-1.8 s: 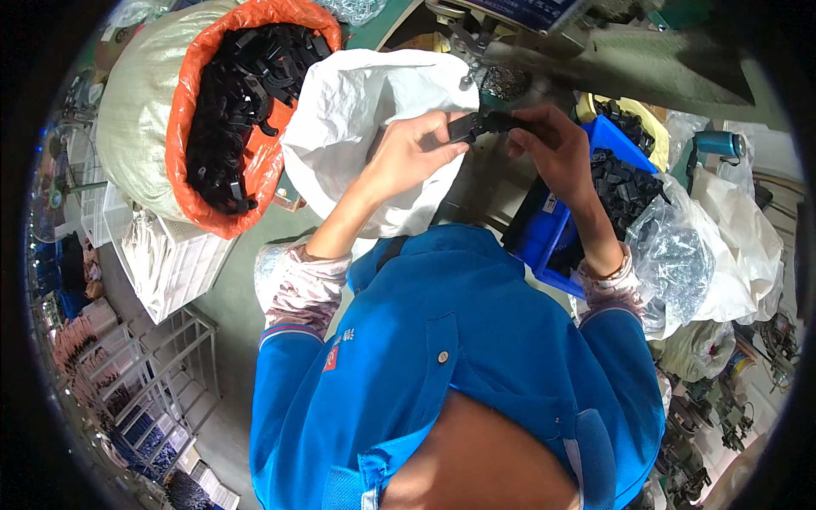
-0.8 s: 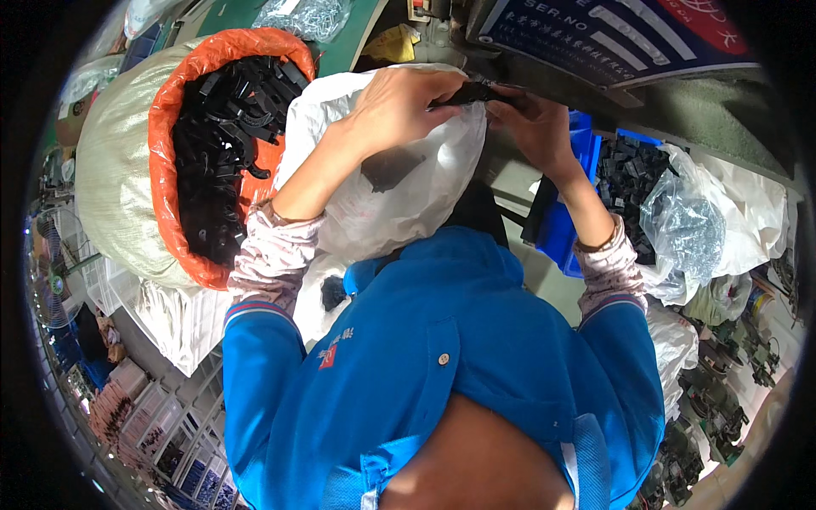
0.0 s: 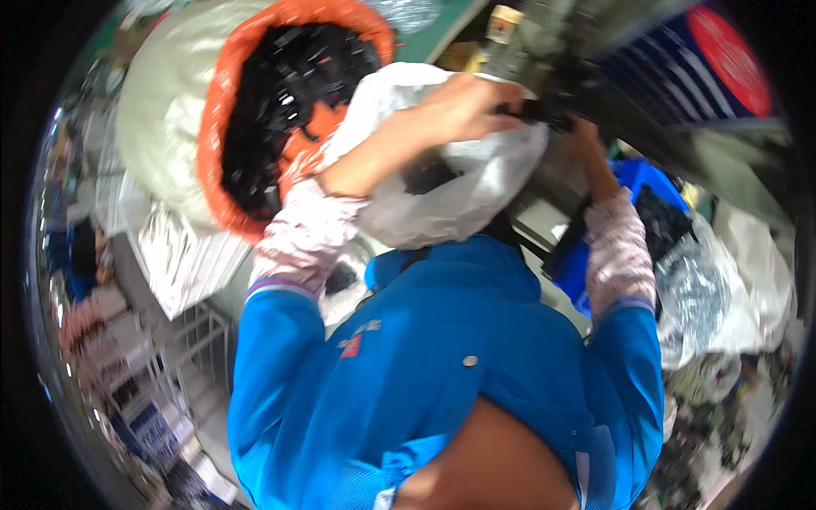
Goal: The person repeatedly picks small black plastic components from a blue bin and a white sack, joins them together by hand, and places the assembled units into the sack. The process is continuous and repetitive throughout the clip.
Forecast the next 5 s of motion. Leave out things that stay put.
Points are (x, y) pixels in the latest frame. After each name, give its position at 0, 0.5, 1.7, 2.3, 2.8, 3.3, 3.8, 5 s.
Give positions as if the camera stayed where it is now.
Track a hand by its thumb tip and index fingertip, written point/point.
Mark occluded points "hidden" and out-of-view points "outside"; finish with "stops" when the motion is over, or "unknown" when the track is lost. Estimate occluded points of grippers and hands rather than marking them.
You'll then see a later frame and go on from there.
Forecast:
black curved plastic handle: hidden hidden (467, 164) (510, 241) (582, 254) (574, 248) (612, 234) (592, 226)
small black plastic block: hidden hidden hidden hidden (606, 258) (589, 256) hidden hidden
small metal spring: hidden hidden hidden hidden hidden hidden (622, 261) (610, 239)
left hand: (512, 128)/(509, 111) (301, 113)/(297, 102) (451, 203)/(449, 167) (524, 255)/(527, 237) (606, 246)/(605, 239) (595, 245)/(595, 237) (622, 259)/(618, 248) (606, 252)/(607, 231)
right hand: (559, 117)/(557, 103) (576, 109)/(575, 103) (535, 98)/(523, 96) (608, 238)/(610, 235) (618, 264)/(626, 247) (590, 257)/(587, 252) (625, 269)/(625, 259) (621, 245)/(617, 233)

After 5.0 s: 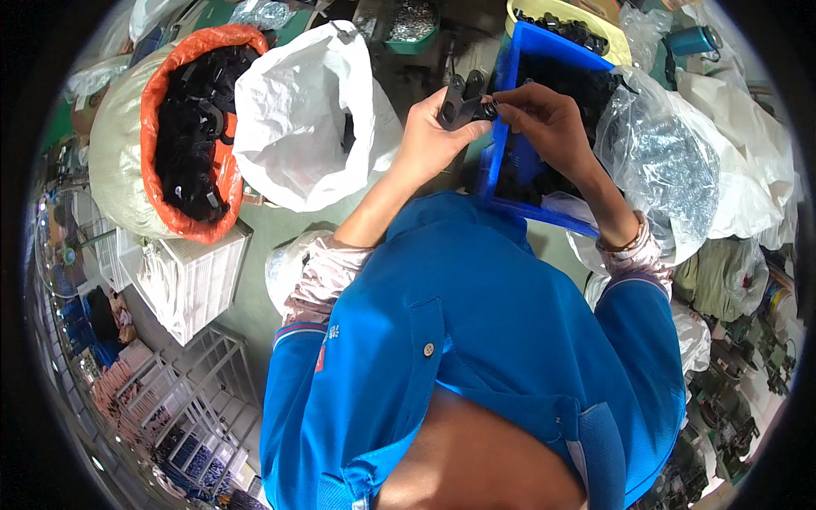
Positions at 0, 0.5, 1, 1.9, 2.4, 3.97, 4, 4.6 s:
black curved plastic handle: (458, 106) (412, 102) (405, 102) (414, 133) (433, 142) (441, 135) (441, 135) (446, 117)
small black plastic block: hidden hidden (450, 102) (463, 78) (463, 88) (464, 104) (465, 104) (465, 95)
small metal spring: (488, 111) (440, 97) (432, 102) (446, 87) (451, 110) hidden hidden hidden
left hand: (490, 128)/(482, 105) (449, 110)/(432, 92) (426, 112)/(418, 104) (423, 125)/(430, 99) (446, 142)/(454, 114) (453, 131)/(452, 117) (454, 131)/(452, 117) (463, 125)/(444, 109)
right hand: (503, 113)/(496, 103) (463, 104)/(459, 89) (466, 107)/(457, 92) (485, 68)/(471, 62) (475, 81)/(466, 72) (475, 98)/(473, 91) (475, 99)/(472, 92) (480, 113)/(472, 102)

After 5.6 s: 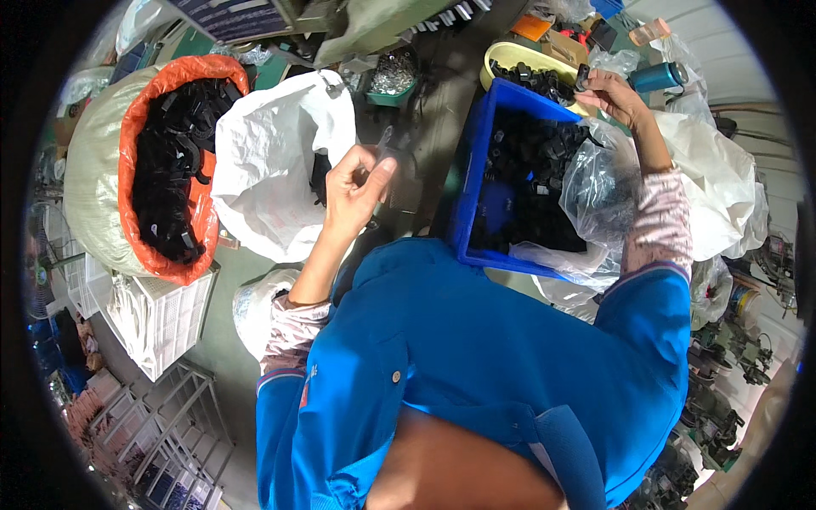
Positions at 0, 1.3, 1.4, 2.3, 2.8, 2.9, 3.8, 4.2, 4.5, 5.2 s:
black curved plastic handle: (377, 166) (327, 126) (327, 121) (329, 88) (324, 91) (323, 92) hidden hidden hidden hidden
small black plastic block: (386, 140) (345, 117) (344, 114) hidden hidden hidden hidden hidden hidden hidden
small black plastic clip: (583, 78) (372, 111) (370, 108) (375, 78) (395, 89) (395, 89) hidden hidden hidden hidden
black curved plastic handle: hidden hidden hidden hidden hidden hidden hidden hidden (195, 180) (349, 173)
left hand: (391, 162)/(377, 175) (323, 142)/(311, 143) (318, 139)/(311, 136) (319, 102)/(332, 75) (312, 104)/(314, 93) (310, 106)/(314, 93) (185, 120)/(175, 124) (193, 160)/(191, 159) (208, 184)/(200, 175) (377, 173)/(370, 167)
right hand: (584, 83)/(581, 80) (367, 127)/(362, 110) (364, 121)/(360, 103) (365, 87)/(365, 78) (423, 85)/(423, 72) (422, 88)/(421, 73) (434, 84)/(436, 80) (370, 81)/(371, 78) (364, 75)/(361, 78) (505, 204)/(505, 199)

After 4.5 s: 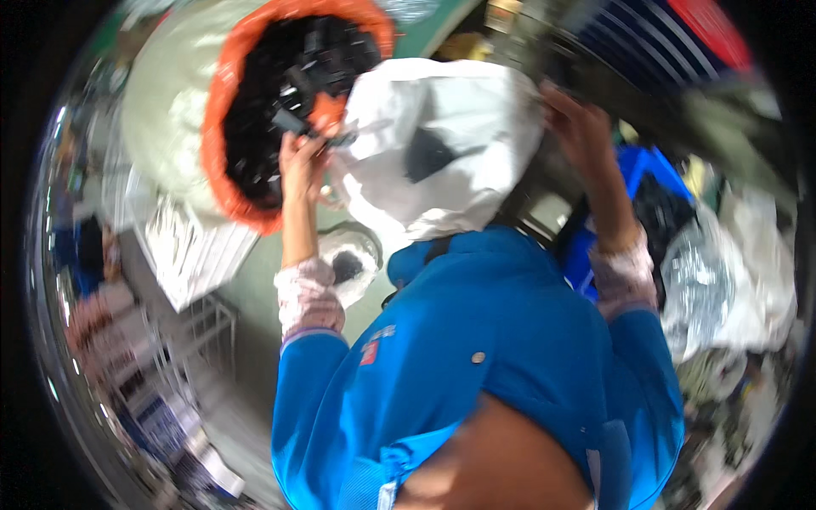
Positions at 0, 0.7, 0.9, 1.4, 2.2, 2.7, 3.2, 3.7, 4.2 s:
black curved plastic handle: (306, 130) (508, 182) (561, 204) (574, 208) (588, 206) (489, 174) (449, 212) (447, 227) (488, 224)
small black plastic block: hidden hidden hidden hidden (608, 229) (515, 164) (473, 198) (470, 214) (512, 219)
left hand: (321, 138)/(312, 126) (533, 191)/(525, 181) (576, 222)/(572, 217) (589, 225)/(586, 222) (606, 233)/(608, 216) (508, 170)/(511, 149) (464, 199)/(461, 186) (459, 208)/(458, 200) (507, 216)/(505, 203)
right hand: (547, 91)/(540, 92) (606, 241)/(606, 236) (573, 242)/(579, 233) (569, 234)/(576, 231) (641, 214)/(637, 212) (649, 208)/(648, 206) (613, 213)/(609, 207) (572, 225)/(572, 220) (591, 234)/(594, 227)

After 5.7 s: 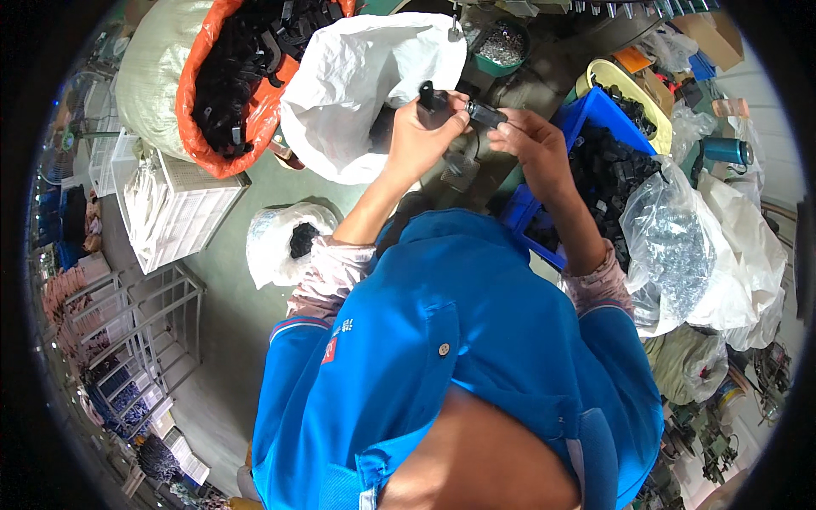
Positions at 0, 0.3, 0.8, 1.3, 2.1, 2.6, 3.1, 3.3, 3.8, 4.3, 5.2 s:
black curved plastic handle: (431, 105) (442, 103) (446, 102) (469, 145) (487, 148) (490, 134) (480, 101) (490, 85) (440, 75) (438, 59) (445, 39)
small black plastic block: (488, 116) (495, 115) (506, 112) (521, 104) (511, 126) (514, 120) (498, 88) (511, 74) (453, 65) (452, 51) hidden
small metal spring: (469, 108) (477, 109) (487, 110) (504, 115) hidden hidden hidden hidden hidden hidden hidden
small black plastic clip: hidden hidden hidden hidden hidden hidden (614, 82) (561, 77) (478, 68) (474, 53) (493, 53)
left hand: (470, 117)/(463, 106) (471, 114)/(465, 110) (471, 106)/(471, 97) (479, 141)/(495, 124) (502, 143)/(504, 127) (500, 134)/(488, 134) (486, 105)/(470, 112) (490, 95)/(472, 97) (438, 88)/(419, 87) (425, 68)/(416, 59) (428, 44)/(430, 34)
right hand: (503, 127)/(494, 117) (505, 123)/(496, 110) (521, 114)/(510, 102) (539, 98)/(528, 93) (524, 129)/(516, 126) (608, 95)/(603, 90) (626, 77)/(623, 76) (583, 74)/(574, 70) (487, 73)/(484, 63) (468, 60)/(467, 48) (506, 59)/(507, 49)

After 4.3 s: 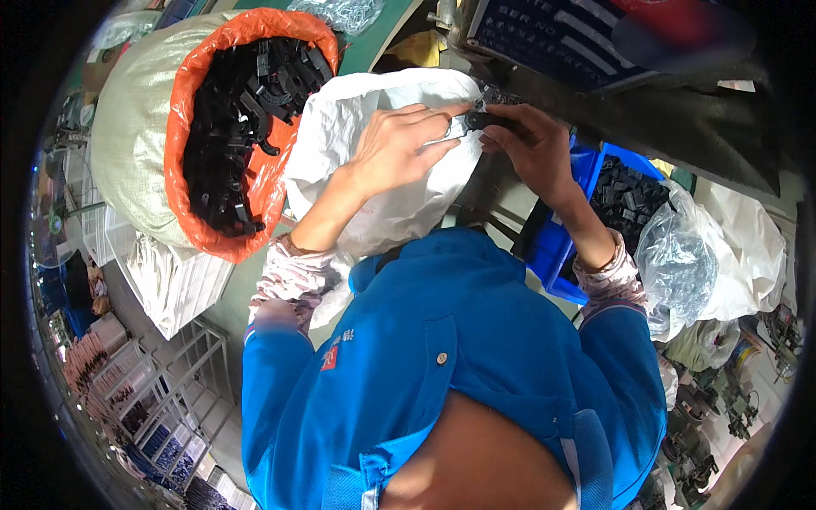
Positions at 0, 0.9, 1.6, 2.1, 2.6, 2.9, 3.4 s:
black curved plastic handle: (455, 126) (458, 100) (394, 133) hidden hidden hidden hidden
small black plastic clip: (496, 121) (508, 107) hidden hidden hidden hidden hidden
black curved plastic handle: hidden hidden hidden hidden (224, 133) (294, 143) (533, 201)
left hand: (447, 145)/(436, 136) (446, 115)/(444, 100) (371, 121)/(366, 99) (271, 77)/(252, 74) (198, 151)/(196, 136) (242, 131)/(268, 101) (556, 215)/(555, 200)
right hand: (491, 131)/(487, 113) (516, 102)/(515, 88) (525, 96)/(528, 85) (521, 105)/(519, 100) (478, 102)/(473, 95) (503, 150)/(504, 138) (565, 223)/(572, 217)

